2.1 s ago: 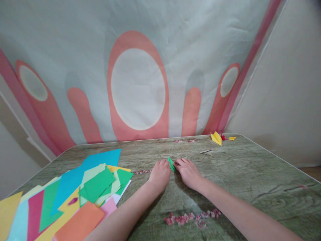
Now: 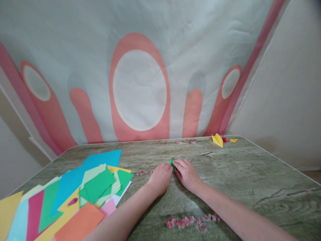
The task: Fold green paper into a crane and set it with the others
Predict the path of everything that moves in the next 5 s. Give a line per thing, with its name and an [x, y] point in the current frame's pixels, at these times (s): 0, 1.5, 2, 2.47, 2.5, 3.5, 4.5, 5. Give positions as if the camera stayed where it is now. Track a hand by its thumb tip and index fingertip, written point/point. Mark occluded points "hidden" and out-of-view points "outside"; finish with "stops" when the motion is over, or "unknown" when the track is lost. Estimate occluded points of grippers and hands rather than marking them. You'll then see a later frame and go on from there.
right hand: [176, 170]/[172, 164] [175, 171]/[171, 169] [176, 175]/[173, 174] [178, 178]/[178, 180] [178, 178]/[178, 181] [176, 166]/[178, 169] stops

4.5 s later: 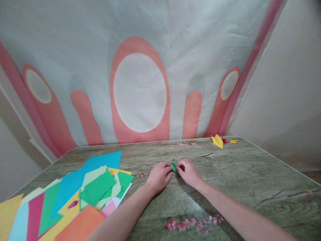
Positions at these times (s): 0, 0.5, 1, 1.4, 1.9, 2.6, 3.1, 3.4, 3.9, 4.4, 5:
green folded paper crane: [174, 167] [174, 168] [175, 164] [175, 167] [177, 172] [178, 174] [178, 174] [175, 169] [174, 166] [175, 162] [176, 164]
left hand: [172, 173]/[176, 170] [173, 174]/[175, 170] [177, 169]/[177, 168] [174, 165]/[174, 171] [175, 170]/[174, 176] [178, 173]/[176, 177] [179, 174]/[176, 178] [176, 169]/[175, 174] [174, 166]/[172, 172] [177, 171]/[174, 177] [176, 173]/[175, 161]
right hand: [178, 167]/[178, 169] [178, 167]/[178, 168] [177, 165]/[179, 162] [177, 167]/[177, 167] [176, 167]/[176, 169] [177, 165]/[178, 170] [182, 159]/[178, 166] [177, 165]/[175, 170] [176, 167]/[177, 172] [178, 164]/[178, 169] [177, 164]/[179, 169]

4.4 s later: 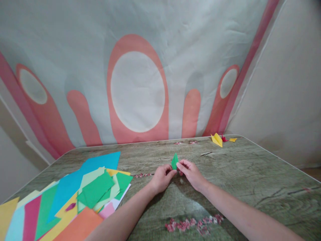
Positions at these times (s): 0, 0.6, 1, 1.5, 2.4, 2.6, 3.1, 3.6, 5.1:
green folded paper crane: [175, 162] [175, 164] [174, 165] [174, 165] [171, 164] [172, 165] [173, 167] [175, 169] [175, 171]
left hand: [176, 171]/[173, 177] [176, 173]/[174, 161] [175, 172]/[175, 164] [174, 172]/[176, 163] [175, 167]/[173, 164] [176, 168]/[174, 164] [178, 171]/[177, 169] [177, 168]/[178, 173] [176, 168]/[178, 174]
right hand: [177, 164]/[178, 169] [177, 164]/[178, 169] [176, 166]/[177, 171] [176, 167]/[176, 170] [177, 165]/[176, 162] [178, 164]/[176, 162] [178, 166]/[177, 164] [178, 167]/[177, 167] [180, 170]/[178, 169]

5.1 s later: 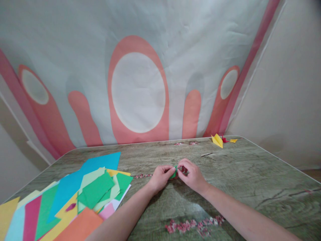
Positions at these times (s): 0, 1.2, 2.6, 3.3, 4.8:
left hand: [177, 169]/[179, 175] [177, 169]/[179, 170] [175, 166]/[178, 166] [178, 169]/[179, 163] [176, 168]/[174, 163]

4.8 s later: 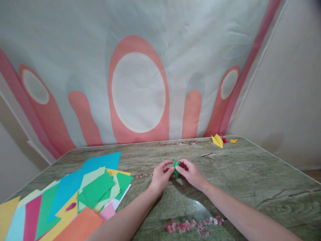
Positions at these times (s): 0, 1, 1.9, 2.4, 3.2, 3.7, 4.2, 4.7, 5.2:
left hand: [176, 168]/[174, 163] [172, 165]/[169, 161] [171, 174]/[174, 169] [173, 175]/[177, 174] [174, 173]/[174, 175] [173, 170]/[172, 172] stops
right hand: [177, 168]/[176, 167] [181, 169]/[176, 161] [178, 172]/[176, 175] [179, 174]/[175, 175] [179, 173]/[176, 175] [178, 169]/[178, 172] stops

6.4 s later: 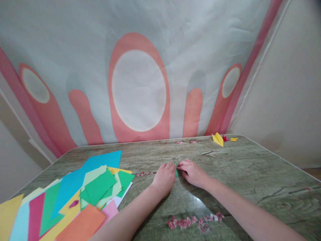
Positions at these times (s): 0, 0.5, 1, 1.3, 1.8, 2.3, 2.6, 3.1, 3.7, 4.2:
left hand: [174, 174]/[178, 170] [171, 176]/[176, 169] [172, 174]/[174, 169] [171, 173]/[173, 170] [171, 175]/[174, 169] [171, 174]/[173, 170] [171, 174]/[173, 170] [170, 174]/[173, 171] [171, 173]/[173, 172] [171, 175]/[173, 174]
right hand: [183, 171]/[176, 172] [182, 173]/[176, 172] [180, 172]/[179, 174] [180, 172]/[178, 173] [179, 171]/[175, 169] [177, 169]/[175, 167] [177, 168]/[174, 166] [178, 167]/[173, 163] [177, 166]/[177, 161] [176, 168]/[176, 162]

